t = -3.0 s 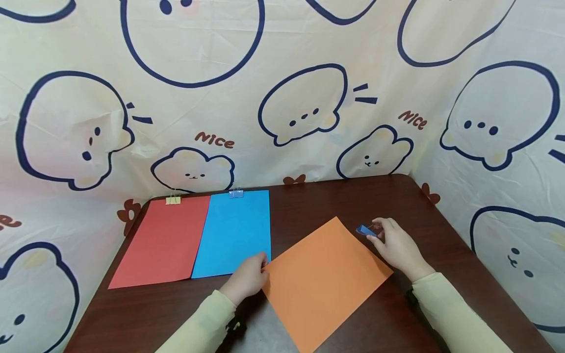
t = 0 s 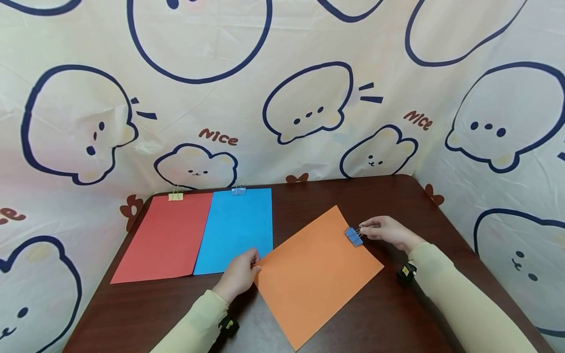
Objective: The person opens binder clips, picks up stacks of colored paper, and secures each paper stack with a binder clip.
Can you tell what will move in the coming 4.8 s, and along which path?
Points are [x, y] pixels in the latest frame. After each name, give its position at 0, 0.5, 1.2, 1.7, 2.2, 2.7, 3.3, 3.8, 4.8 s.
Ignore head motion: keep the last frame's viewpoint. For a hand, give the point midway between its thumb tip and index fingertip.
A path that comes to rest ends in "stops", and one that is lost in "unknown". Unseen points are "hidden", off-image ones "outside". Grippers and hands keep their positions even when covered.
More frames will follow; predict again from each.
orange paper stack: [318, 273] [317, 273] [318, 274] [318, 275] [318, 277] [319, 279] [312, 283] [312, 283] [316, 279]
right hand: [354, 228] [353, 230] [352, 230] [352, 229] [351, 228] [353, 227] [348, 237] [323, 275] [318, 296]

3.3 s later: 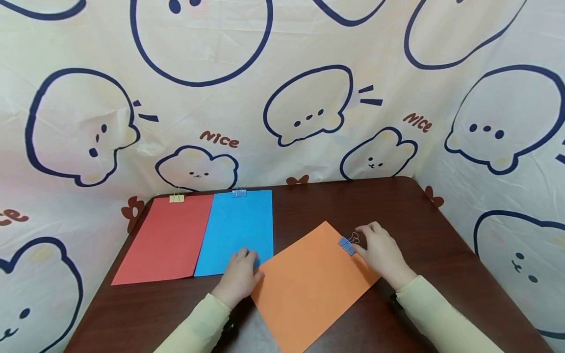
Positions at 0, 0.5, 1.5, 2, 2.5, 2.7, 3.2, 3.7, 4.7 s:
orange paper stack: [313, 284] [312, 284] [316, 280] [319, 265] [320, 255] [319, 251] [320, 243] [317, 232] [308, 227]
blue binder clip: [347, 246] [348, 245] [346, 238] [342, 222] [333, 210] [330, 208] [322, 202] [313, 195] [302, 190]
right hand: [348, 239] [324, 276] [318, 297] [325, 278] [327, 268] [328, 266] [330, 256] [326, 243] [318, 234]

